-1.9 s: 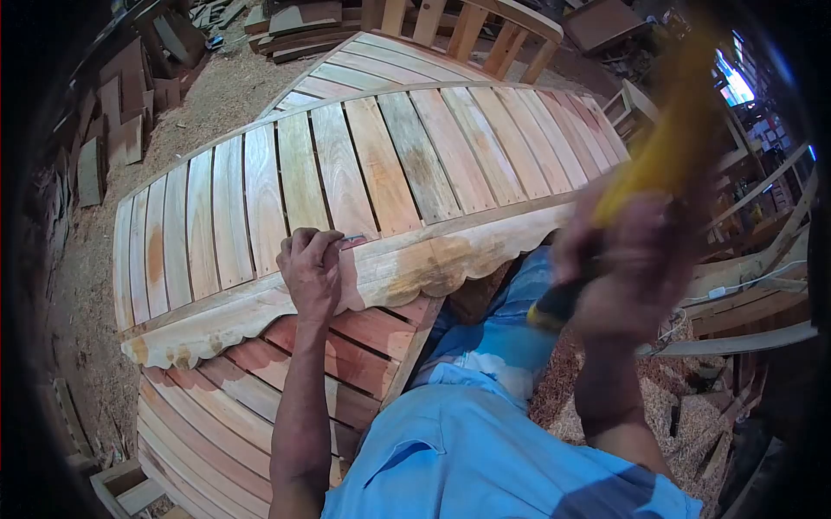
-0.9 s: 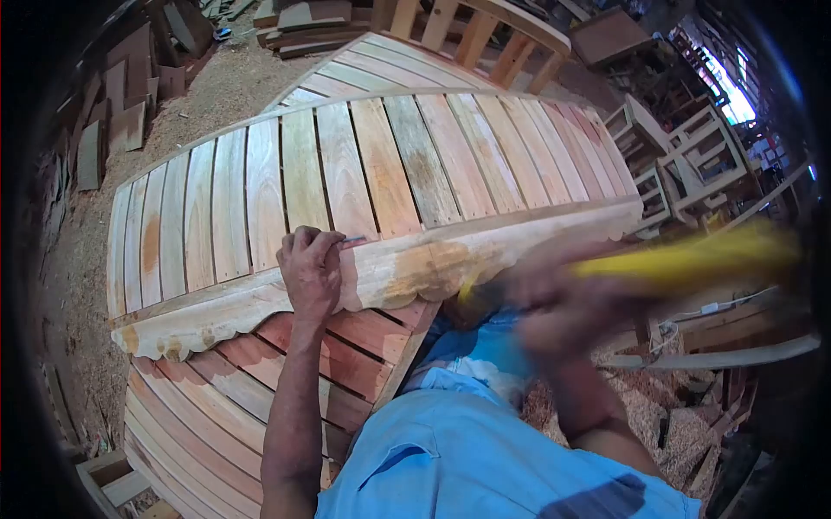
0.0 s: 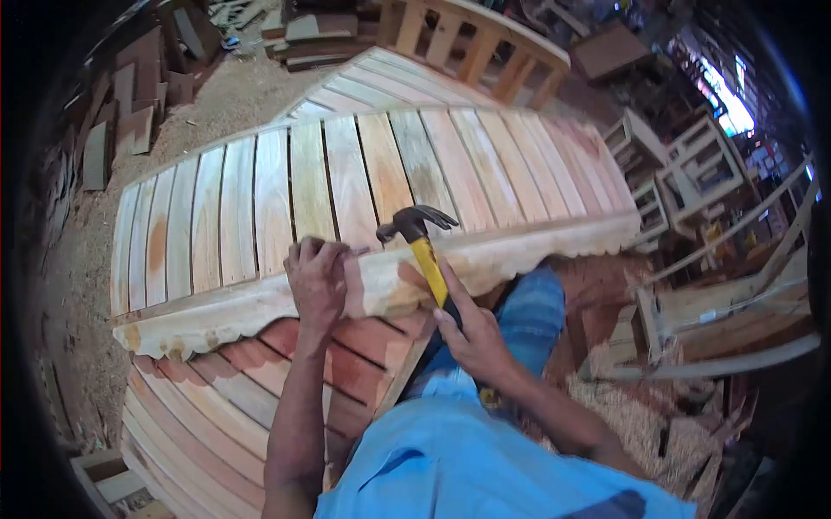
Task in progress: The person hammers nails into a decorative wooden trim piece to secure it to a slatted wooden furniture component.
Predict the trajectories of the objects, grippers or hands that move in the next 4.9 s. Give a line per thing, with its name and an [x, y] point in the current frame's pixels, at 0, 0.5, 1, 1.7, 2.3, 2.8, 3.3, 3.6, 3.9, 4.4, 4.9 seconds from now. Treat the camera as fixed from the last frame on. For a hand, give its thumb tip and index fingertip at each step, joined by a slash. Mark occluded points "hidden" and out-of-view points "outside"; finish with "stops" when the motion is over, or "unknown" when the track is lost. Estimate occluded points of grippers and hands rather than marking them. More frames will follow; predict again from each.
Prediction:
claw hammer with yellow and black handle: [428, 266] [708, 260] [494, 264] [520, 281] [541, 266] [541, 273] [524, 304] [476, 323] [407, 358] [374, 362] [378, 383]
metal nail punch: [356, 252] [359, 250] [261, 243] hidden hidden hidden [182, 357] [190, 338] [200, 336] [165, 373] [141, 402]
slatted wooden panel with scalloped trim: [390, 201] [390, 201] [390, 201] [384, 210] [386, 215] [377, 234] stops
left hand: [337, 256]/[340, 248] [342, 258]/[346, 248] [257, 251]/[249, 244] [141, 301]/[132, 300] [205, 294]/[186, 276] [186, 374]/[153, 363] [187, 363]/[176, 368] [191, 349]/[182, 346] [200, 346]/[193, 344] [123, 352]/[119, 353] [145, 414]/[144, 414]
right hand: [442, 306]/[442, 262] [726, 247]/[665, 239] [488, 301]/[487, 284] [506, 286]/[505, 289] [523, 273]/[523, 276] [524, 291]/[509, 308] [533, 335]/[532, 347] [485, 354]/[470, 359] [407, 390]/[398, 373] [357, 381]/[367, 351] [365, 408]/[368, 375]

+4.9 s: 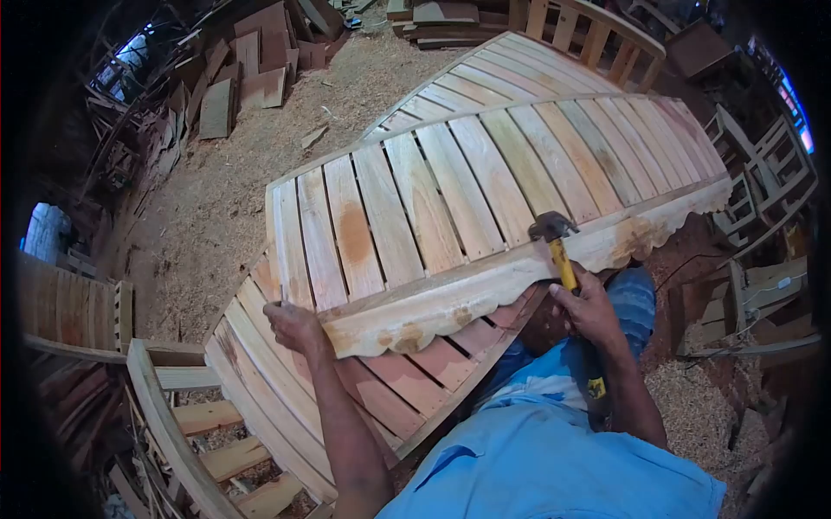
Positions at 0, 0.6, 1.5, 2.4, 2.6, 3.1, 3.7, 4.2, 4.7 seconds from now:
claw hammer with yellow and black handle: [564, 267] [487, 286] [358, 318] [185, 287] [310, 327] [346, 316] [327, 327] [333, 246] [326, 309]
metal nail punch: [282, 296] [305, 293] [286, 322] [287, 322] [286, 323] [299, 317] [297, 319] [314, 307] [320, 311]
left hand: [283, 307]/[279, 309] [300, 301]/[300, 294] [280, 328]/[278, 321] [284, 330]/[279, 321] [285, 332]/[279, 321] [293, 323]/[287, 314] [295, 327]/[290, 319] [307, 315]/[303, 306] [310, 318]/[309, 308]
right hand: [552, 287]/[553, 264] [504, 314]/[494, 269] [387, 346]/[359, 302] [219, 350]/[176, 269] [340, 358]/[315, 323] [377, 350]/[356, 305] [356, 347]/[327, 311] [351, 320]/[367, 217] [277, 380]/[298, 264]

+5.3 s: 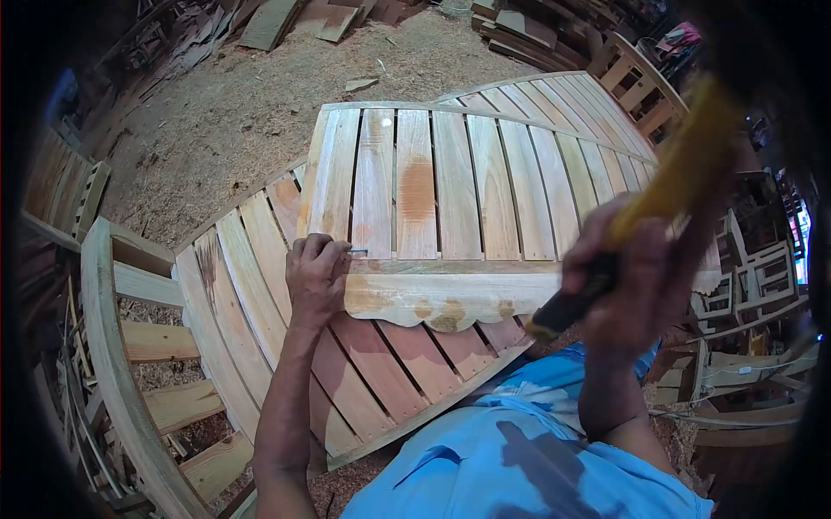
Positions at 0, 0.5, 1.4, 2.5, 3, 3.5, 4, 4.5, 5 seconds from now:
claw hammer with yellow and black handle: [669, 182] [709, 237] [732, 253] [722, 266] [588, 240] [736, 286] [616, 230] [744, 298] [651, 231]
metal nail punch: [357, 252] [370, 254] [403, 251] [417, 252] [422, 242] [447, 248] [449, 242] [460, 250] [451, 244]
left hand: [341, 258]/[346, 245] [353, 264]/[358, 249] [388, 256]/[389, 244] [404, 261]/[404, 247] [409, 256]/[413, 239] [431, 255]/[437, 243] [439, 250]/[440, 240] [442, 254]/[449, 244] [437, 251]/[440, 241]
right hand: [656, 229]/[662, 169] [737, 258]/[678, 206] unknown

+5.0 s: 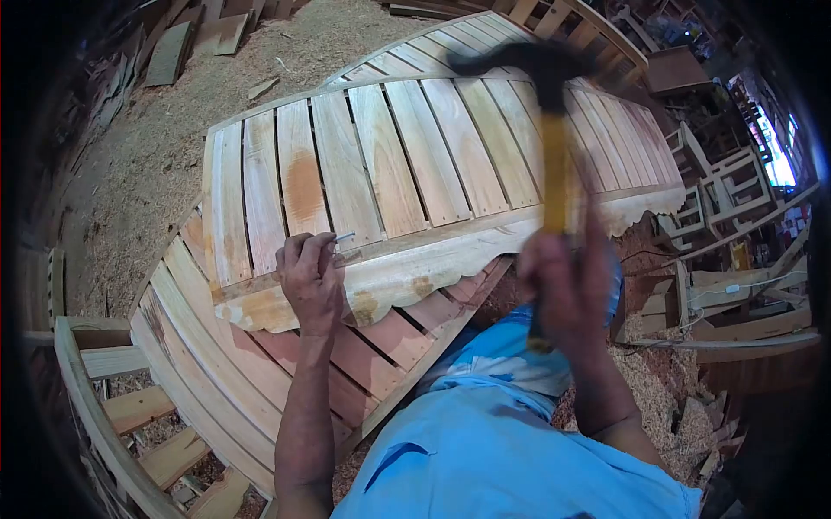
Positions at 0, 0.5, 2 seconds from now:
claw hammer with yellow and black handle: [556, 169] [743, 266] [501, 272]
metal nail punch: [344, 237] [394, 231] [401, 225]
left hand: [331, 250]/[331, 238] [381, 237]/[379, 227] [386, 234]/[387, 223]
right hand: [541, 238]/[572, 166] [811, 265]/[809, 213] [509, 318]/[515, 267]

